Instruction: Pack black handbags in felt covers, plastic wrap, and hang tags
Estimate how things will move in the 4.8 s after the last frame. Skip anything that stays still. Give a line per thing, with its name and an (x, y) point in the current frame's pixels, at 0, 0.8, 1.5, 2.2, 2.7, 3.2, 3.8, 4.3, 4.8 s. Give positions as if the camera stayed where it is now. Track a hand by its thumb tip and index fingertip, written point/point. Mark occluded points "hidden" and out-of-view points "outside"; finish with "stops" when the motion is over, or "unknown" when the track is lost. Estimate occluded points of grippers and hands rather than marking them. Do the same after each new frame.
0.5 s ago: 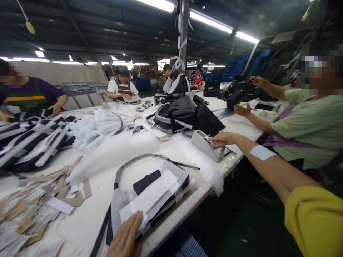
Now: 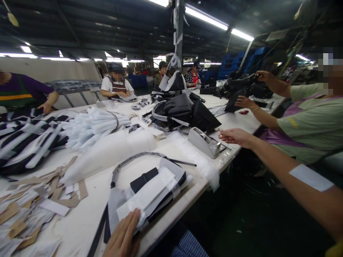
piece of clear tape: (216, 136) (219, 145) (139, 209) (131, 219) (131, 224) (135, 220) (135, 217) (135, 210) (134, 212)
right hand: (218, 127)/(219, 132) (224, 145)/(224, 146) (152, 195)/(154, 195) (138, 203)/(138, 202) (139, 210)/(138, 207) (140, 206)/(138, 205) (137, 207)/(136, 195) (130, 199)/(132, 186) (133, 204)/(118, 182)

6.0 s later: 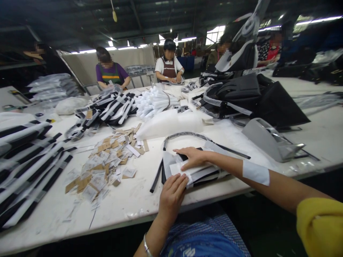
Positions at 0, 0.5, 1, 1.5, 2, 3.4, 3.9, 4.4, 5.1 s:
black handbag in translucent wrap: (193, 167) (193, 167) (193, 167) (194, 167) (195, 156) hidden hidden hidden (186, 162)
coiled wrapped shoulder strap: hidden hidden hidden hidden hidden (179, 107) (182, 97) (237, 89) (200, 139)
left hand: (184, 182)/(189, 173) (183, 182)/(188, 174) (181, 183)/(187, 175) (163, 160)/(158, 154) (143, 142)/(151, 131) unknown
right hand: (182, 165)/(173, 145) (179, 158)/(173, 146) (180, 158)/(175, 148) (223, 150)/(223, 144) (222, 142)/(229, 130) (181, 106)/(179, 104) (186, 89)/(183, 89) (240, 75)/(229, 78) (202, 133)/(201, 130)

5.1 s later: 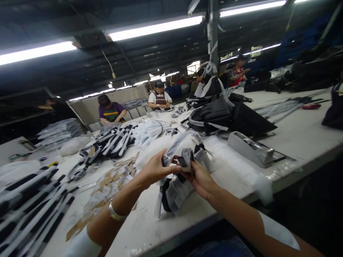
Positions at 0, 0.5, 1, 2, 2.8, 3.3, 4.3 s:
coiled wrapped shoulder strap: (184, 158) (175, 160) (173, 169) (169, 161) (174, 153) (174, 156) (174, 161)
left hand: (183, 160)/(179, 149) (182, 154)/(177, 151) (172, 145)/(170, 155) (179, 147)/(171, 145) (173, 143)/(166, 138) unknown
right hand: (185, 153)/(185, 151) (180, 163)/(184, 153) (182, 154)/(180, 156) (175, 156)/(177, 145) (274, 145)/(278, 143) (276, 146)/(281, 145) (198, 164)/(196, 167)

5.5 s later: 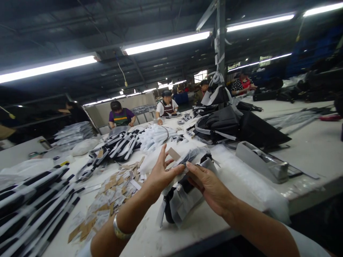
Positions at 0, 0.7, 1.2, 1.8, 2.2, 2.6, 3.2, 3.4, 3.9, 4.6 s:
brown and white cardboard strip: (175, 156) (180, 163) (182, 166) (188, 172) (184, 168) (179, 168) (178, 166) (177, 167) (177, 165) (182, 169)
piece of clear tape: hidden hidden hidden hidden hidden hidden hidden (278, 157) (289, 175) (185, 172)
left hand: (184, 158)/(165, 139) (187, 164)/(185, 154) (184, 164)/(187, 165) (187, 176)/(186, 156) (186, 171)/(185, 158) (183, 167)/(177, 159) (180, 165)/(173, 157) (179, 165)/(172, 157) (178, 162)/(172, 156) (183, 169)/(181, 161)
right hand: (188, 157)/(182, 158) (190, 163)/(185, 161) (190, 163)/(184, 162) (193, 164)/(186, 167) (189, 166)/(185, 163) (211, 157)/(207, 158) (269, 150)/(271, 153) (277, 146)/(277, 148) (283, 165)/(289, 171) (187, 166)/(188, 173)

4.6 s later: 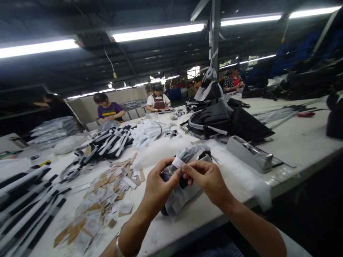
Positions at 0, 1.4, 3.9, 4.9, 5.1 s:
black handbag in translucent wrap: (185, 187) (190, 184) (185, 175) stops
coiled wrapped shoulder strap: (170, 173) (175, 181) hidden hidden hidden
brown and white cardboard strip: (178, 163) (183, 170) (183, 156) stops
hang tag with string: hidden hidden (168, 205) (167, 225) (182, 223)
left hand: (179, 163)/(177, 156) (188, 172)/(180, 165) (116, 173)/(115, 177) (149, 179)/(148, 184) (157, 183)/(158, 186)
right hand: (184, 160)/(184, 167) (191, 163)/(188, 154) (170, 211)/(165, 205) (158, 206)/(153, 202) (173, 199)/(170, 200)

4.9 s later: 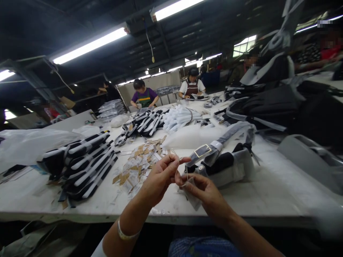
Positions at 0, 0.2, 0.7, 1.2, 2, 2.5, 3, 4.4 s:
black handbag in translucent wrap: (222, 163) (222, 163) (222, 163) (204, 159) (199, 154) (199, 154) (199, 154) (201, 165)
hang tag with string: (193, 196) (208, 200) (220, 185) (214, 174) (193, 179) (188, 164) (187, 159) (175, 172)
left hand: (180, 154)/(179, 158) (187, 160)/(187, 163) (189, 150)/(190, 152) (197, 165)/(199, 161) (175, 149)/(177, 154) (182, 158)/(187, 156) (183, 157)/(186, 161) (173, 167)/(172, 162)
right hand: (185, 179)/(181, 175) (201, 179)/(196, 178) (209, 170)/(208, 170) (203, 161)/(202, 156) (203, 180)/(193, 174) (192, 161)/(187, 151) (191, 157)/(187, 141) (201, 149)/(191, 145)

